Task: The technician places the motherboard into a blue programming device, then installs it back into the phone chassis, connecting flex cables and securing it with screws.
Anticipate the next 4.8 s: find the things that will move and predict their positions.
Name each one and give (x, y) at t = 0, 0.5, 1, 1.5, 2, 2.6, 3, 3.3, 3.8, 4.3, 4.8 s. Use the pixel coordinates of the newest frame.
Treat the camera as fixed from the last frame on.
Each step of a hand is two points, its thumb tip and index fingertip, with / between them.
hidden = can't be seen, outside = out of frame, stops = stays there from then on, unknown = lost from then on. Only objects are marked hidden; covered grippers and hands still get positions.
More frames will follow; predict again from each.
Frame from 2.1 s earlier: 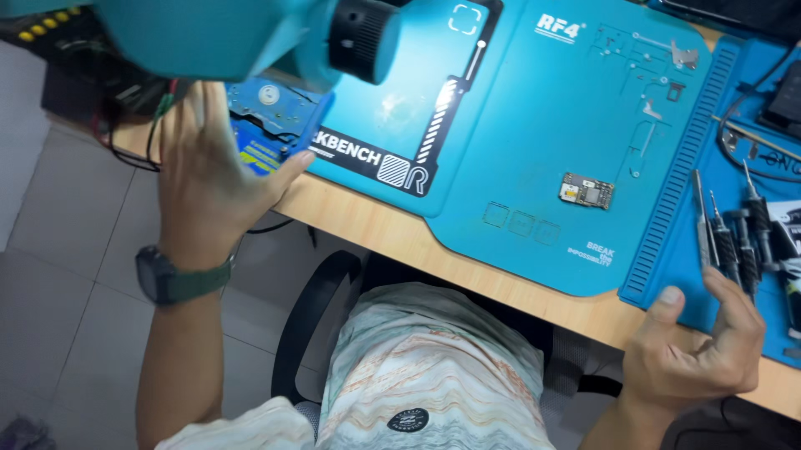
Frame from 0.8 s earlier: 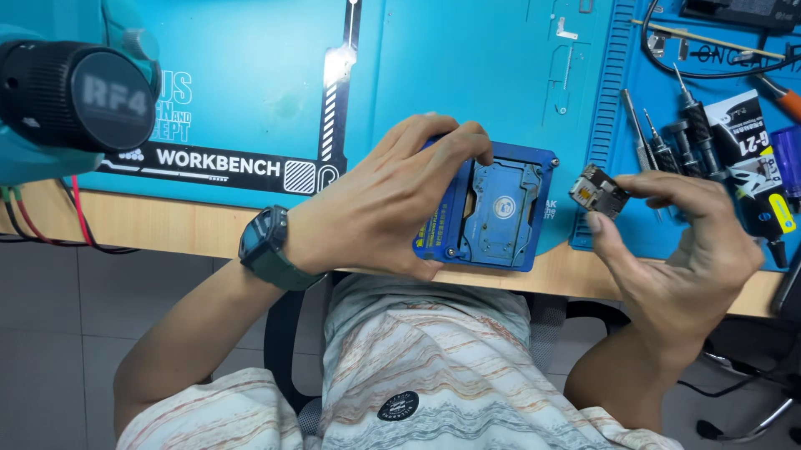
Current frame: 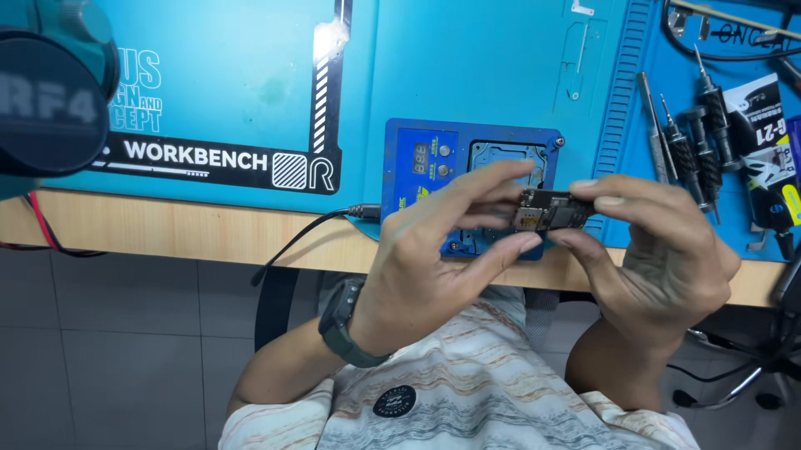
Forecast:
small phone motherboard: (551, 211) (548, 214) (541, 220) (524, 216) (541, 233) (510, 201) (507, 203) (507, 202) (507, 199) (509, 196) (514, 196)
left hand: (537, 242)/(525, 166) (525, 231)/(490, 156) (540, 244)/(510, 179) (520, 238)/(485, 173) (534, 244)/(505, 144) (484, 248)/(479, 237) (476, 235)/(475, 245) (477, 234)/(482, 239) (493, 235)/(496, 233) (514, 241)/(506, 237) (519, 239)/(508, 242)
right hand: (550, 232)/(609, 205) (547, 233)/(620, 198) (525, 254)/(598, 220) (542, 232)/(600, 219) (537, 261)/(586, 223) (506, 234)/(512, 208) (505, 231)/(511, 210) (508, 232)/(509, 209) (571, 220)/(564, 216) (574, 215)/(566, 213) (577, 219)/(569, 220)

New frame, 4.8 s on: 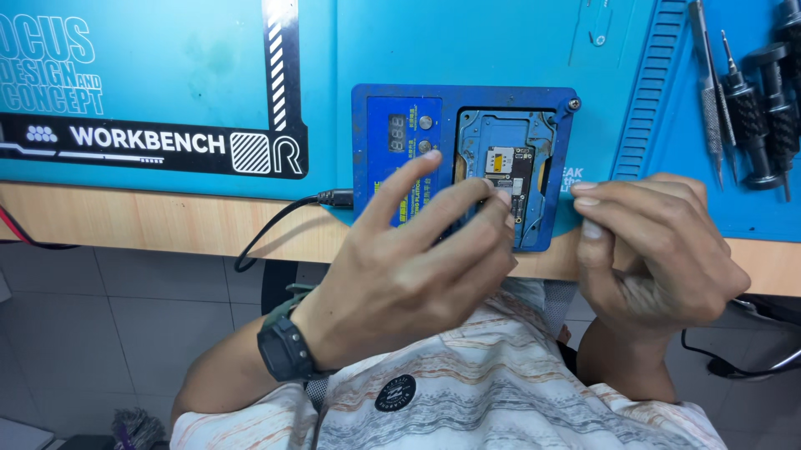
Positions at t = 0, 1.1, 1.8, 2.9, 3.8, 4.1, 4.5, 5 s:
blue programming device: (459, 166) (459, 166) (459, 166) (459, 166) (474, 177) (467, 177) (243, 103) (203, 101)
small phone motherboard: (507, 181) (543, 212) (229, 113) stops
black smartphone: hidden hidden outside outside outside outside (800, 238) (540, 175)
left hand: (512, 237)/(500, 238) (546, 254)/(543, 206) (548, 242)/(532, 195) (473, 248)/(469, 225) (481, 265)/(532, 74) (464, 267)/(499, 55) (296, 189)/(149, 20) (261, 171)/(62, 15)
right hand: (592, 206)/(582, 205) (647, 218)/(631, 209) (702, 238)/(717, 219) outside outside outside (709, 280)/outside (543, 222)/(559, 142)

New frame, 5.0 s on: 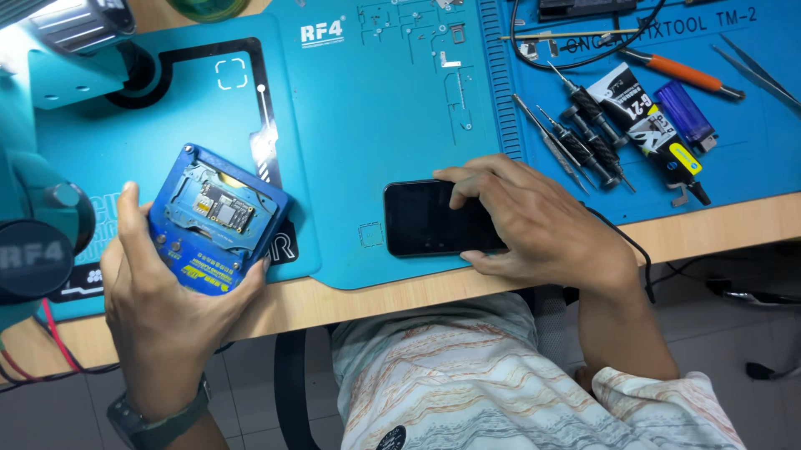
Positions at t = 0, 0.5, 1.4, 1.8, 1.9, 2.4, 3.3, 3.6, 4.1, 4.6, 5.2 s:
black smartphone: (451, 217) (462, 212) (456, 216) (455, 216) (456, 216) (453, 223) (450, 216) (450, 209) (458, 205) (464, 205) (455, 201)
small notched metal plate: (680, 196) (680, 196) (680, 196) (680, 196) (680, 196) (680, 196) (680, 196) (680, 196) (680, 196) (680, 196) (685, 211)
black and white glue tube: (647, 129) (647, 129) (647, 129) (647, 129) (647, 129) (647, 129) (647, 129) (647, 129) (647, 129) (654, 111) (653, 108)
left hand: (259, 262)/(133, 191) (439, 254)/(433, 170) (430, 252)/(433, 185) (421, 250)/(437, 187) (419, 248)/(436, 187) (440, 229)/(431, 178) (402, 179)/(424, 147) (404, 176)/(420, 141) (399, 174)/(417, 137) (403, 167)/(414, 137) (404, 174)/(409, 143)
right hand: (467, 250)/(450, 194) (501, 251)/(510, 166) (496, 240)/(520, 176) (495, 241)/(529, 185) (500, 239)/(528, 181) (529, 203)/(531, 157) (527, 228)/(535, 203) (436, 248)/(445, 201) (618, 222)/(621, 209) (699, 178)/(707, 159) (691, 201)/(732, 186)

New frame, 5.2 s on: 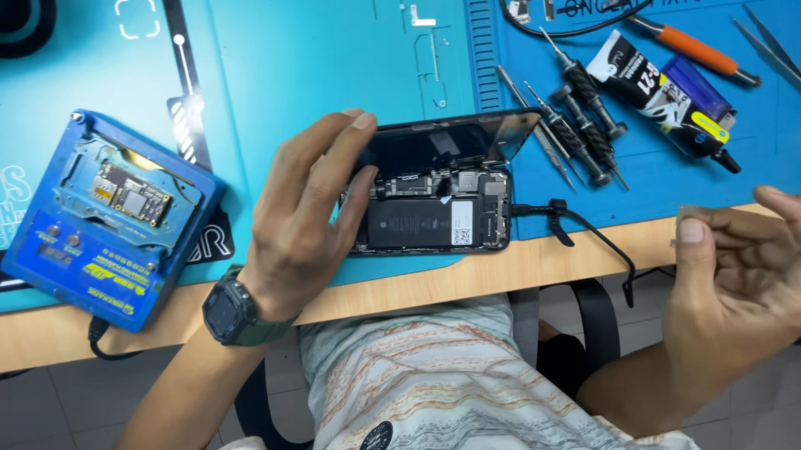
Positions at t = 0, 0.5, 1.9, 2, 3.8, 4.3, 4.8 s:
black smartphone: (425, 202) (414, 210) (397, 206) (406, 208) (413, 212) (420, 212) (420, 215)
small notched metal plate: (686, 220) (550, 234) (678, 176) (693, 169) (640, 182) stops
left hand: (365, 165)/(368, 129) (373, 161)/(382, 139) (353, 154)/(373, 123) (355, 167)/(388, 145) (369, 160)/(416, 154) (385, 150)/(409, 124) (365, 140)/(422, 128)
right hand: (694, 209)/(744, 196) (538, 252)/(578, 205) unknown

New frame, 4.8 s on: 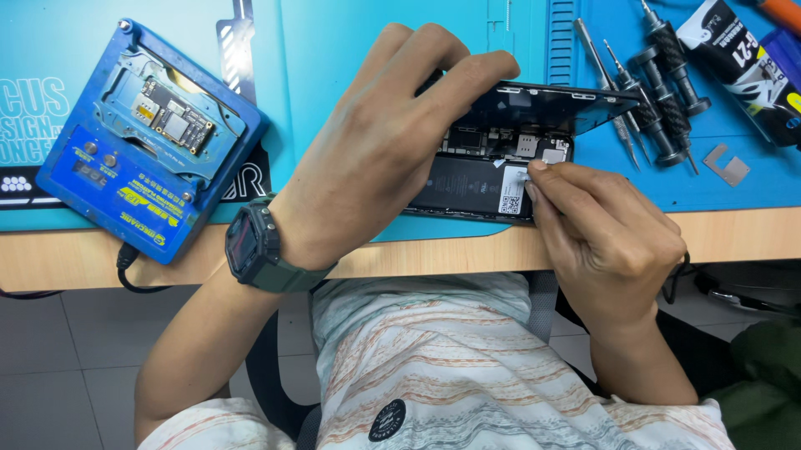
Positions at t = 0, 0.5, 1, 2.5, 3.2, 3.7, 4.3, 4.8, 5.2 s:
left hand: (437, 80)/(505, 69) (438, 80)/(505, 74) (453, 80)/(502, 56) (442, 80)/(500, 64) (441, 84)/(503, 65) (447, 84)/(503, 62) (447, 83)/(504, 61) (452, 90)/(503, 60) (455, 92)/(504, 61)
right hand: (534, 177)/(536, 177) (527, 174)/(528, 174) (519, 159)/(517, 165) (503, 176)/(505, 171) (499, 171)/(497, 161) (497, 176)/(494, 161) (495, 173)/(496, 161) (495, 180)/(496, 162) (496, 172)/(493, 160)

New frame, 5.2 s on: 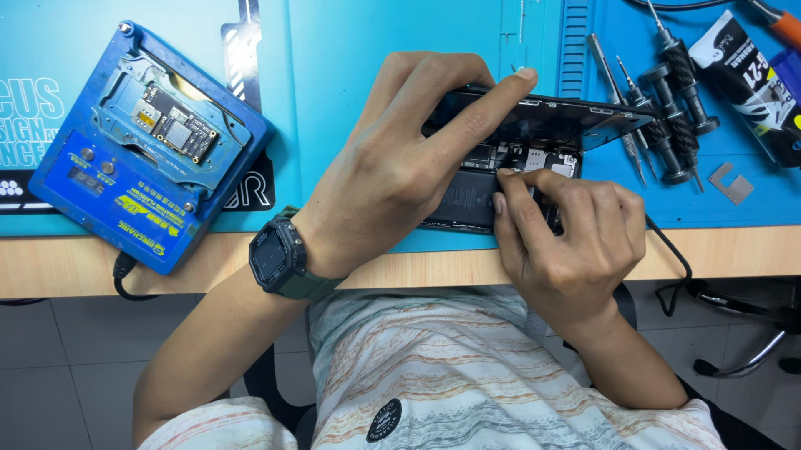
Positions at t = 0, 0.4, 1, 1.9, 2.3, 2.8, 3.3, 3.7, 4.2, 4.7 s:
black smartphone: (493, 181) (495, 178) (508, 175) (494, 182) stops
slim silver blade tool: (619, 106) (619, 106) (619, 106) (625, 99) (760, 164) (627, 233) (623, 218) stops
left hand: (471, 105)/(524, 76) (473, 105)/(528, 76) (482, 104)/(532, 82) (519, 236)/(503, 193) (518, 215)/(515, 167) (529, 222)/(521, 150) (538, 230)/(531, 144) (531, 229)/(535, 144) (525, 224)/(531, 146) (533, 228)/(531, 145)
right hand: (506, 183)/(503, 170) (528, 200)/(520, 191) (656, 221)/(656, 205) (615, 147)/(652, 119) (742, 183)/(744, 168) (567, 212)/(602, 213) (560, 199)/(588, 198) (554, 200)/(580, 197) (551, 205)/(575, 196) (558, 202)/(587, 200)

